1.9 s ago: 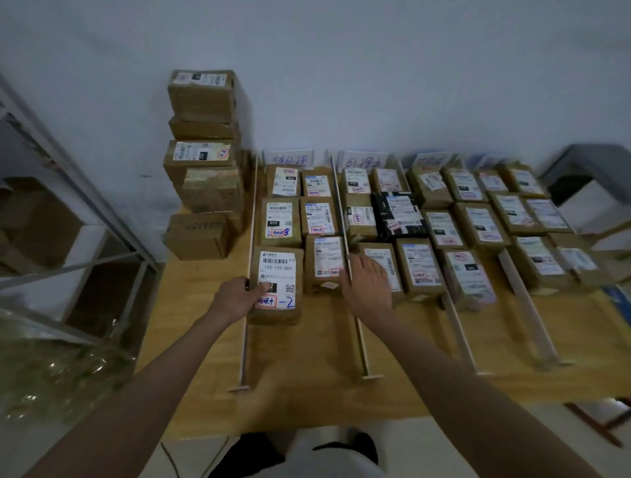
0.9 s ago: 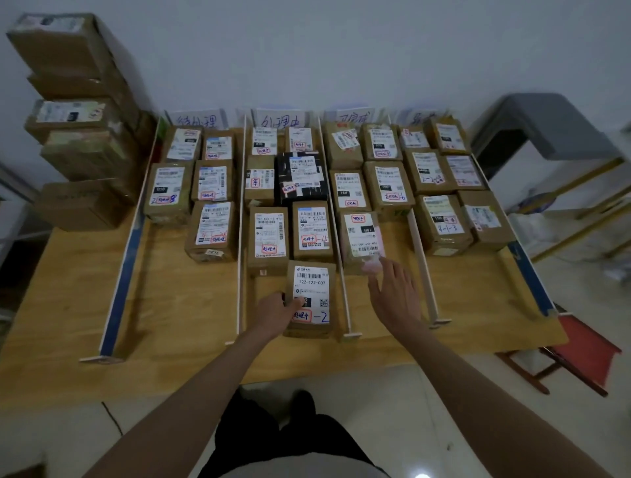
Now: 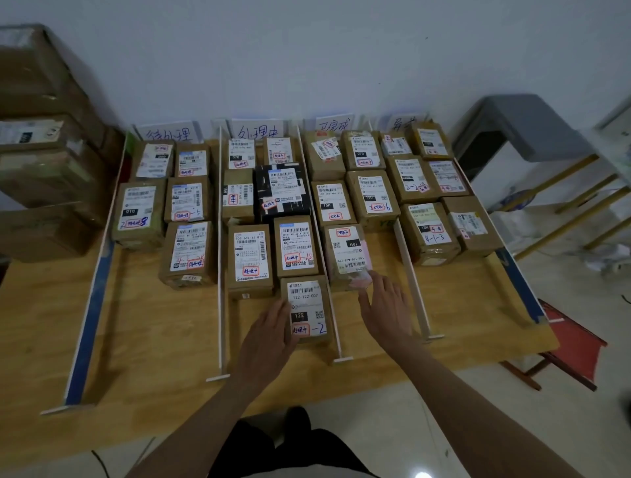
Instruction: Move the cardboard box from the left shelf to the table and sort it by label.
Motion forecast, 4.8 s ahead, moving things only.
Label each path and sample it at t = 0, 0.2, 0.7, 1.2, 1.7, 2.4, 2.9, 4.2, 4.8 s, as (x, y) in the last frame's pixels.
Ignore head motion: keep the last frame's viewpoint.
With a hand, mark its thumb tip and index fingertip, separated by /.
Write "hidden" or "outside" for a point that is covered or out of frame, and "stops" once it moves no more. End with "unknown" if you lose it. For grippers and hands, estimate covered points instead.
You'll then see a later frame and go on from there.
small cardboard box with white barcode label: (41, 235) (41, 235) (41, 235) (41, 235) (41, 235) (41, 235) (42, 233) (11, 323) (14, 335)
left hand: (299, 329)/(288, 299) (302, 331)/(290, 299) (300, 329)/(288, 297) (171, 290)/(153, 266) (2, 315)/outside outside (0, 230)/outside outside outside
right hand: (363, 289)/(371, 271) (362, 288)/(370, 272) (362, 284)/(369, 269) (283, 253)/(290, 233) (156, 256)/(162, 231) (38, 250)/(55, 239) (39, 217)/(68, 223) (25, 295)/(53, 288) (5, 327)/(34, 317)

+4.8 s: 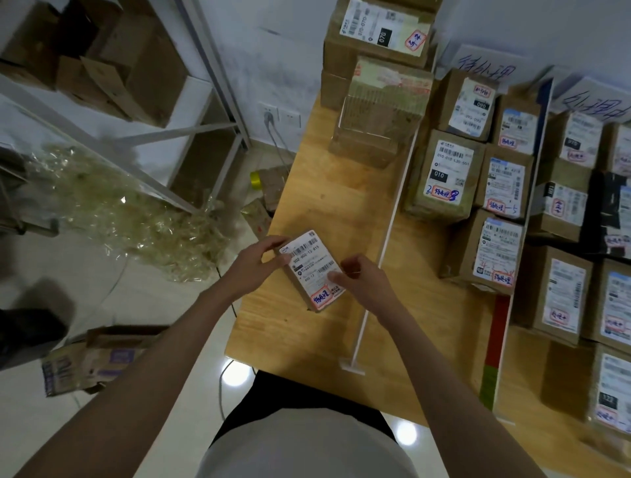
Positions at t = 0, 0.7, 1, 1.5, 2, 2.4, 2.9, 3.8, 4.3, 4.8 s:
small cardboard box with white barcode label: (313, 270) (335, 232) (431, 230) (428, 259) (435, 246) stops
taped cardboard box marked -7: (385, 101) (385, 101) (385, 101) (385, 101) (385, 101) (385, 101) (385, 101) (389, 97) (389, 114) (369, 146)
left hand: (290, 255)/(291, 241) (297, 203)/(290, 188) (366, 229)/(357, 209) (374, 246)/(363, 218) (376, 248)/(368, 222) (437, 272)/(431, 231) (441, 263)/(433, 221) (369, 91)/(354, 77) (369, 69)/(359, 96) (341, 117)/(330, 147)
right hand: (330, 273)/(341, 266) (348, 248)/(345, 250) (442, 252)/(438, 253) (439, 274)/(437, 277) (457, 271)/(482, 266) (466, 277)/(488, 263) (475, 272)/(488, 260) (425, 90)/(415, 116) (414, 139)/(421, 127) (393, 200)/(410, 177)

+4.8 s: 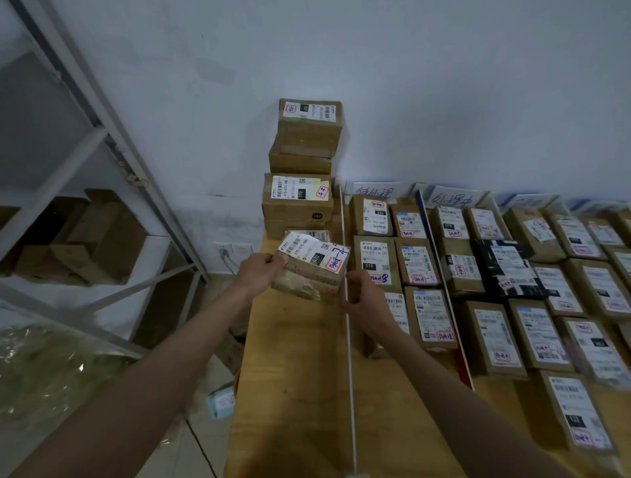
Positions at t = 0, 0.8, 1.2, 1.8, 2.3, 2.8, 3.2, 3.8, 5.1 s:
taped cardboard box marked -7: (311, 264) (365, 311) (409, 350) (437, 416) (429, 408) (438, 405) (445, 385) (440, 381) (440, 381)
left hand: (285, 250)/(282, 272) (343, 289)/(342, 290) (393, 325)/(389, 328) (432, 395)/(419, 396) (428, 393)/(423, 361) (447, 446)/(424, 406) (457, 423)/(437, 387) (362, 357)/(337, 326) (277, 196)/(265, 190)
right hand: (340, 298)/(346, 278) (433, 321)/(437, 312) (482, 361)/(488, 347) (533, 402)/(528, 380) (537, 414)/(531, 396) (534, 419)/(530, 396) (546, 419)/(543, 396) (476, 343)/(472, 312) (326, 195)/(329, 202)

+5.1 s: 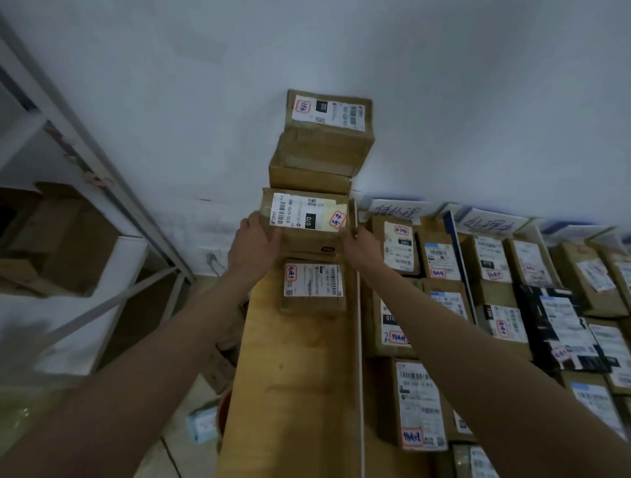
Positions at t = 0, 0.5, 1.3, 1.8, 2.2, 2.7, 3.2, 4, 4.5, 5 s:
cardboard box with yellowish 070 label: (306, 221) (313, 256) (352, 309) (477, 381) outside outside outside outside outside outside
left hand: (278, 226)/(261, 215) (275, 237)/(264, 227) (310, 278)/(296, 254) (402, 391)/(378, 352) outside outside outside outside outside outside
right hand: (343, 228)/(344, 234) (341, 286)/(352, 287) (388, 327)/(385, 338) (521, 416)/(515, 430) outside outside outside outside outside outside

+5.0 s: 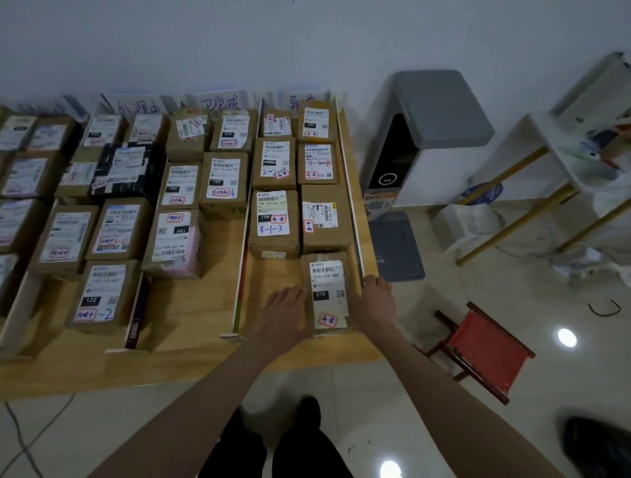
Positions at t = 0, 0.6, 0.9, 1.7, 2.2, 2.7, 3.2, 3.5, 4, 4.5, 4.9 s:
left hand: (317, 326)/(304, 282) (313, 292)/(299, 261) (186, 245)/(171, 222) outside outside outside outside outside outside outside outside
right hand: (359, 289)/(366, 282) (358, 263)/(363, 250) (271, 230)/(283, 211) outside outside outside outside outside outside outside outside

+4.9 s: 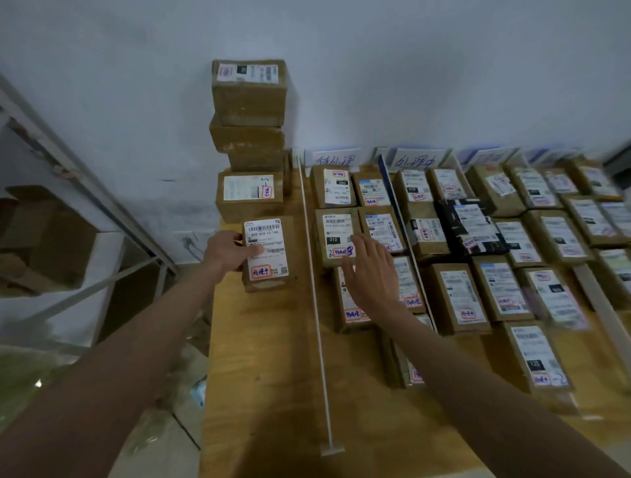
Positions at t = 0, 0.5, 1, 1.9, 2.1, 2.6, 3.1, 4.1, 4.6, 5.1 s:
small cardboard box with red-marked white label: (267, 251) (335, 265) (467, 332) (480, 363) (475, 361) (476, 363) (481, 366) hidden hidden hidden
left hand: (262, 249)/(252, 244) (338, 267)/(328, 260) (490, 343)/(473, 337) (504, 370)/(480, 365) (497, 367)/(473, 361) (501, 380)/(471, 340) (504, 378)/(470, 340) (248, 255)/(220, 234) (227, 205)/(210, 192) (234, 201)/(222, 191)
right hand: (348, 254)/(354, 237) (444, 283)/(447, 265) (574, 341)/(573, 315) (592, 354)/(585, 334) (589, 356)/(580, 340) (583, 361)/(573, 339) (577, 359)/(568, 337) (353, 245)/(359, 220) (287, 202)/(291, 190) (269, 190)/(273, 183)

